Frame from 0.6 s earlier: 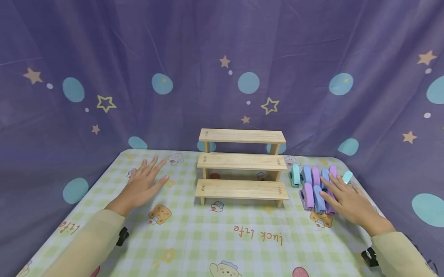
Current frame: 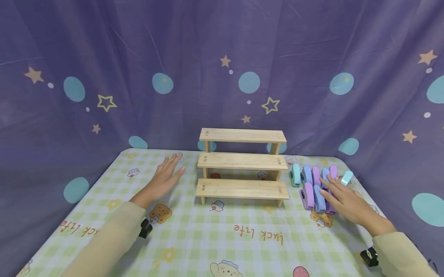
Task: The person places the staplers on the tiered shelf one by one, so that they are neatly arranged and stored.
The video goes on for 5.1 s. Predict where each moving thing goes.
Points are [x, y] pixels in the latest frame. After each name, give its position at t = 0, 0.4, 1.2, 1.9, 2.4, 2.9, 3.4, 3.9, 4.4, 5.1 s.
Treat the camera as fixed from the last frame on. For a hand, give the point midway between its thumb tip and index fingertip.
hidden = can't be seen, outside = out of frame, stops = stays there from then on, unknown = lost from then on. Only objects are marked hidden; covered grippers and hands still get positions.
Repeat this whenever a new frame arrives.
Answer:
pale yellow stapler: hidden hidden [341, 198] [341, 198] [342, 198] [341, 198] [341, 198] [345, 196] [348, 185] [323, 166]
left hand: [177, 160] [189, 154] [196, 154] stops
right hand: [316, 185] [316, 186] [326, 187] [333, 193] [335, 194] [335, 199] [335, 199] [340, 196] [343, 185] [318, 168]

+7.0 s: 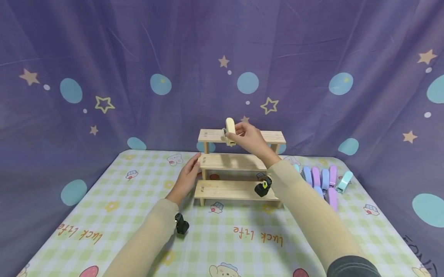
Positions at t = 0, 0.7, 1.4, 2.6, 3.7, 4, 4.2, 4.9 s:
pale yellow stapler: [230, 131] [222, 126] stops
right hand: [224, 133] [217, 128] [217, 128] [221, 127] [251, 138] [266, 143] [276, 149] [315, 171]

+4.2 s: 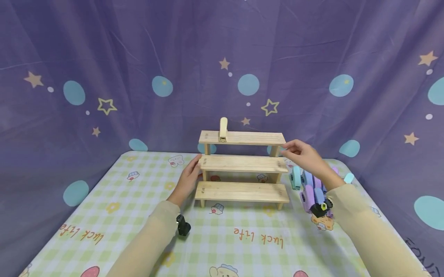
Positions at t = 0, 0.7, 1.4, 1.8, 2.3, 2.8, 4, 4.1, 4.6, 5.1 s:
purple stapler: [331, 208] [331, 208] [331, 208] [331, 208] [332, 203] [332, 203] [336, 197] [336, 194] [329, 180] [310, 166]
right hand: [277, 151] [316, 173] [331, 190] [331, 197] [328, 202] [327, 204] [331, 198] [330, 195] [324, 181] [307, 167]

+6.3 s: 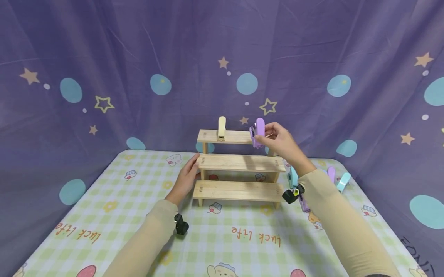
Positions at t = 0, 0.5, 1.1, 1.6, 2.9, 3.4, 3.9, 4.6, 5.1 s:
purple stapler: [258, 132] [248, 125] [243, 126] stops
right hand: [253, 134] [244, 126] [238, 128] [237, 130] [242, 129] [256, 131] [270, 143] [295, 166] [310, 184]

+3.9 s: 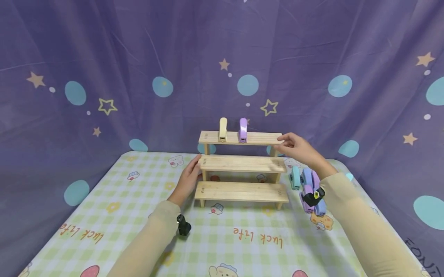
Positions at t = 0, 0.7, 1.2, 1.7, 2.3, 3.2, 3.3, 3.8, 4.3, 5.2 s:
blue stapler: [321, 207] [321, 207] [321, 207] [321, 207] [319, 202] [320, 201] [320, 200] [322, 191] [319, 180] [299, 153]
right hand: [271, 144] [296, 167] [311, 184] [314, 194] [314, 202] [315, 202] [316, 201] [318, 191] [315, 181] [296, 155]

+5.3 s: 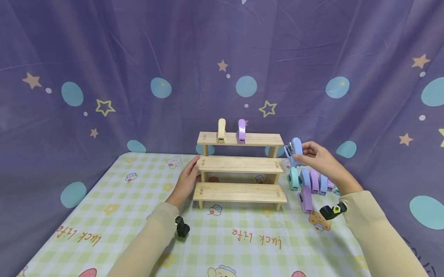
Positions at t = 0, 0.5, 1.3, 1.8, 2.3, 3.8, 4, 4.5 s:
blue stapler: [294, 152] [279, 139] [264, 127] [263, 130] stops
right hand: [291, 153] [275, 139] [259, 128] [258, 131] [257, 132] [265, 131] [268, 132] [276, 142]

